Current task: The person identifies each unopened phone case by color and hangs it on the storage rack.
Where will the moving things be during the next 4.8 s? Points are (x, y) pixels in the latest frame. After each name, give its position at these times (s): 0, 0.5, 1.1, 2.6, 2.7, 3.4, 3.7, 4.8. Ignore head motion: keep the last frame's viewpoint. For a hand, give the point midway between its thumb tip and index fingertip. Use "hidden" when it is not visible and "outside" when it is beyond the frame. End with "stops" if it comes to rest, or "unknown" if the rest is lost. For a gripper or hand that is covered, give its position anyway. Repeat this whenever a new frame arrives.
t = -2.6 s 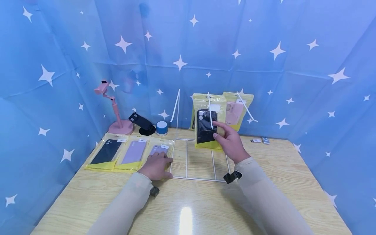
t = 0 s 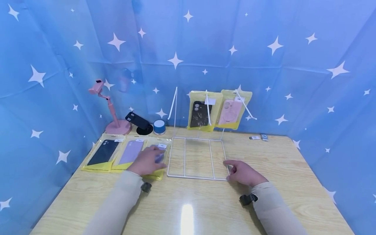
black phone case in yellow package: (104, 153) (104, 153) (106, 151) (106, 150) (105, 150) (111, 137) (117, 135) (167, 148)
left hand: (169, 158) (128, 141) (107, 150) (99, 148) (99, 148) (106, 136) (114, 134) (164, 147)

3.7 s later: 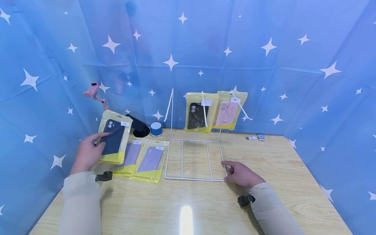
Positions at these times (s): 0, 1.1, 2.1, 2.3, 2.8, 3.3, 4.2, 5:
black phone case in yellow package: (113, 138) (163, 150) (191, 151) (193, 151) stops
left hand: (110, 137) (161, 149) (183, 154) (185, 153) stops

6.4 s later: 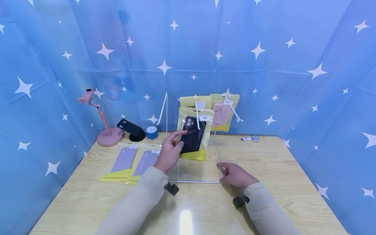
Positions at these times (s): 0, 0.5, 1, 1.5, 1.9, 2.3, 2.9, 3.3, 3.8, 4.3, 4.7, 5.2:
black phone case in yellow package: (194, 134) (194, 127) (194, 122) (191, 120) (195, 119) stops
purple phone case in yellow package: (123, 161) (123, 161) (123, 161) (123, 161) (123, 161) (123, 161) (123, 161) (124, 161) (124, 161) (123, 160) (122, 159) (129, 148)
left hand: (189, 137) (190, 130) (191, 126) (187, 126) (172, 131) (144, 136) (128, 153) (127, 154) (128, 153) (125, 153) (118, 151) (130, 142)

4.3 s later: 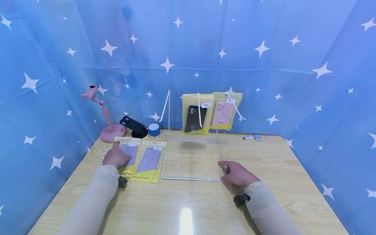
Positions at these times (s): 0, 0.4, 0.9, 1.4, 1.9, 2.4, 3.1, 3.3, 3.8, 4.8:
purple phone case in yellow package: (126, 157) (125, 156) (131, 146) (141, 141) (147, 146) (150, 148) (152, 146) (154, 145) (158, 139) (167, 121)
left hand: (128, 150) (121, 148) (132, 139) (139, 136) (145, 141) (148, 145) (151, 141) (152, 139) (157, 133) (165, 117)

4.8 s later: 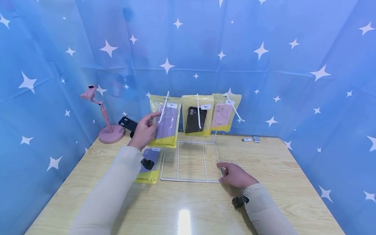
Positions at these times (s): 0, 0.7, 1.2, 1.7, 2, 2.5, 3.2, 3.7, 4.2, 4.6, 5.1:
purple phone case in yellow package: (166, 122) (166, 114) stops
purple phone case in yellow package: (149, 163) (149, 163) (149, 163) (149, 163) (149, 163) (148, 162) (147, 162) (147, 162) (142, 160) (138, 154) (140, 148)
left hand: (164, 117) (163, 115) (153, 121) (151, 143) (149, 152) (149, 156) (151, 157) (149, 156) (144, 154) (140, 152) (138, 146)

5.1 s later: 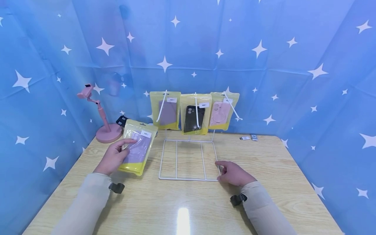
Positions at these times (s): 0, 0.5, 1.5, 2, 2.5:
purple phone case in yellow package: (138, 148) (145, 146) (152, 146) (153, 144) hidden
left hand: (137, 146) (141, 146) (148, 148) (151, 144) unknown

